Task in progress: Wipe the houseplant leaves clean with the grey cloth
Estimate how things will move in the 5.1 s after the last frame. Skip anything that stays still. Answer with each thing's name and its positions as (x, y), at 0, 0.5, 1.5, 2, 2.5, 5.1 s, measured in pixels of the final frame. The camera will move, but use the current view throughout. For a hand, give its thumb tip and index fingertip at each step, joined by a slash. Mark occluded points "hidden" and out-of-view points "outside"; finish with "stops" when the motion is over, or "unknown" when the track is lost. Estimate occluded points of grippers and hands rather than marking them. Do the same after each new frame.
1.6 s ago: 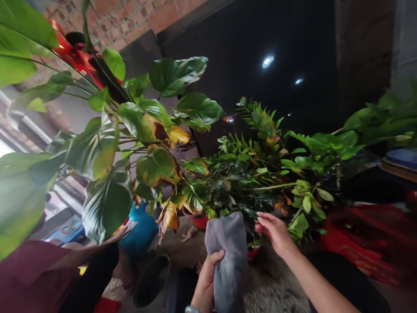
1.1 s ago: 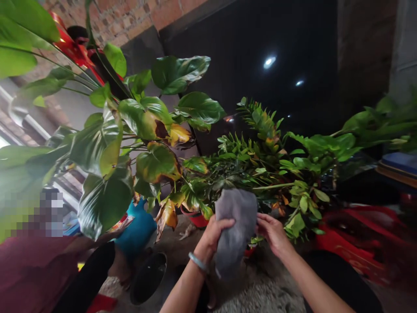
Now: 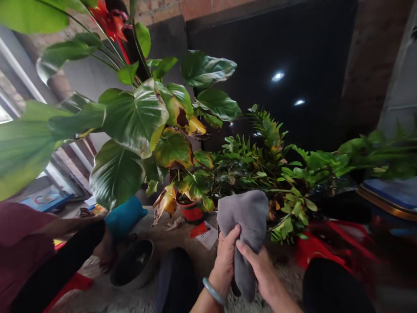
grey cloth: (244, 235) (256, 234) (255, 190) (221, 212) (222, 214) (252, 232)
right hand: (242, 239)/(238, 235) (251, 234)/(255, 238) (250, 194)/(257, 195) (218, 219)/(220, 214) (220, 217)/(221, 211) (250, 228)/(252, 226)

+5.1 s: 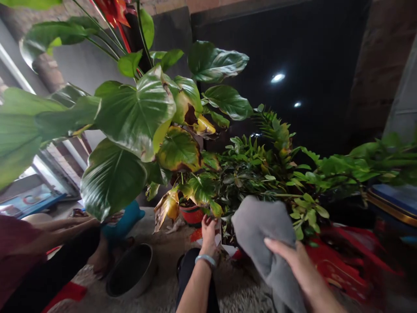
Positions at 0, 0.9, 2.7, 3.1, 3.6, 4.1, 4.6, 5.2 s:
grey cloth: (267, 243) (235, 247) (240, 239) (231, 250) (229, 260) (258, 254) (265, 242) (261, 237)
left hand: (217, 218)/(210, 213) (213, 212)/(213, 211) (211, 211)/(219, 212) (207, 212)/(221, 213) (207, 212)/(219, 214) (212, 214)/(217, 214) (215, 216)/(217, 216) (221, 221)/(216, 220)
right hand: (266, 239)/(265, 235) (232, 241)/(230, 236) (236, 225)/(242, 221) (231, 241)/(229, 236) (236, 261)/(235, 245) (257, 238)/(254, 242) (261, 227)/(259, 229) (256, 220)/(255, 221)

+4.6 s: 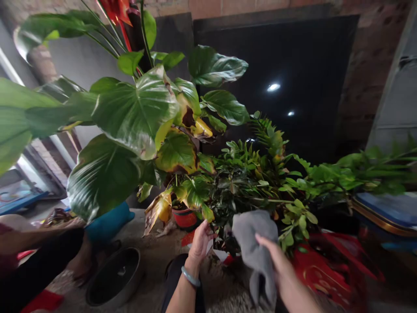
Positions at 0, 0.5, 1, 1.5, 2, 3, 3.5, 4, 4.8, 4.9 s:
grey cloth: (256, 245) (253, 241) (259, 215) (243, 205) (226, 196) (244, 207) (278, 195) (275, 209) (228, 219) (229, 252)
left hand: (208, 219)/(210, 219) (214, 224)/(209, 223) (215, 225)/(210, 223) (213, 223)/(212, 221) (202, 214)/(209, 221) (204, 215)/(210, 217) (204, 218)/(206, 219) (207, 220)/(208, 224) (201, 216)/(210, 221) (200, 217)/(211, 220)
right hand: (253, 231)/(250, 232) (249, 224)/(247, 225) (256, 209)/(257, 211) unknown

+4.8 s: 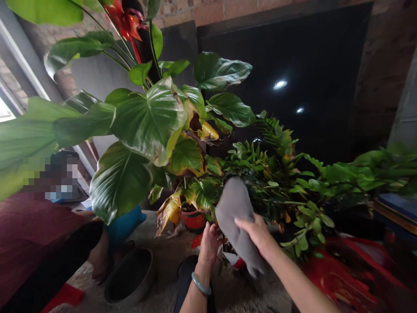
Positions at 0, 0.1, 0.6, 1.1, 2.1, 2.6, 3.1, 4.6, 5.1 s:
grey cloth: (238, 222) (240, 256) (244, 257) (272, 240) (234, 207) (252, 190) (274, 194) (244, 216) (241, 234)
left hand: (210, 219)/(220, 224) (209, 219)/(220, 223) (210, 219)/(220, 222) (214, 220)/(219, 226) (213, 221)/(223, 224) (211, 221)/(220, 225) (213, 222)/(222, 225) (215, 225)/(223, 226) (212, 223)/(221, 225)
right hand: (236, 222)/(236, 218) (240, 251)/(239, 243) (236, 246)/(235, 240) (272, 226)/(268, 227) (235, 209)/(234, 206) (248, 199)/(249, 195) (275, 200)/(274, 199) (241, 226)/(244, 221) (237, 233)/(234, 229)

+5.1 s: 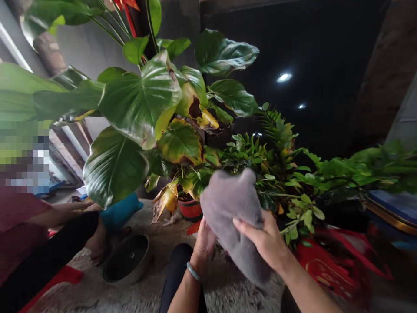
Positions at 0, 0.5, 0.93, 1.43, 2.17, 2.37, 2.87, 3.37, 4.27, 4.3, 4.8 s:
grey cloth: (236, 222) (230, 236) (236, 259) (237, 257) (285, 196) (264, 205) (284, 182) (284, 186) (240, 262) (241, 257) (242, 257)
right hand: (232, 220)/(229, 217) (229, 236)/(224, 230) (236, 248)/(231, 238) (240, 253)/(233, 242) (284, 194)/(286, 191) (265, 202)/(264, 202) (283, 186)/(280, 183) (277, 193)/(281, 189) (240, 256)/(234, 249) (240, 249)/(235, 242) (241, 250)/(239, 241)

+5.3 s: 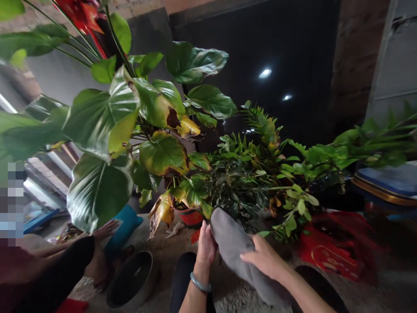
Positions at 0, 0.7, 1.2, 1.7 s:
grey cloth: (254, 241) (270, 215) (266, 239) (250, 257)

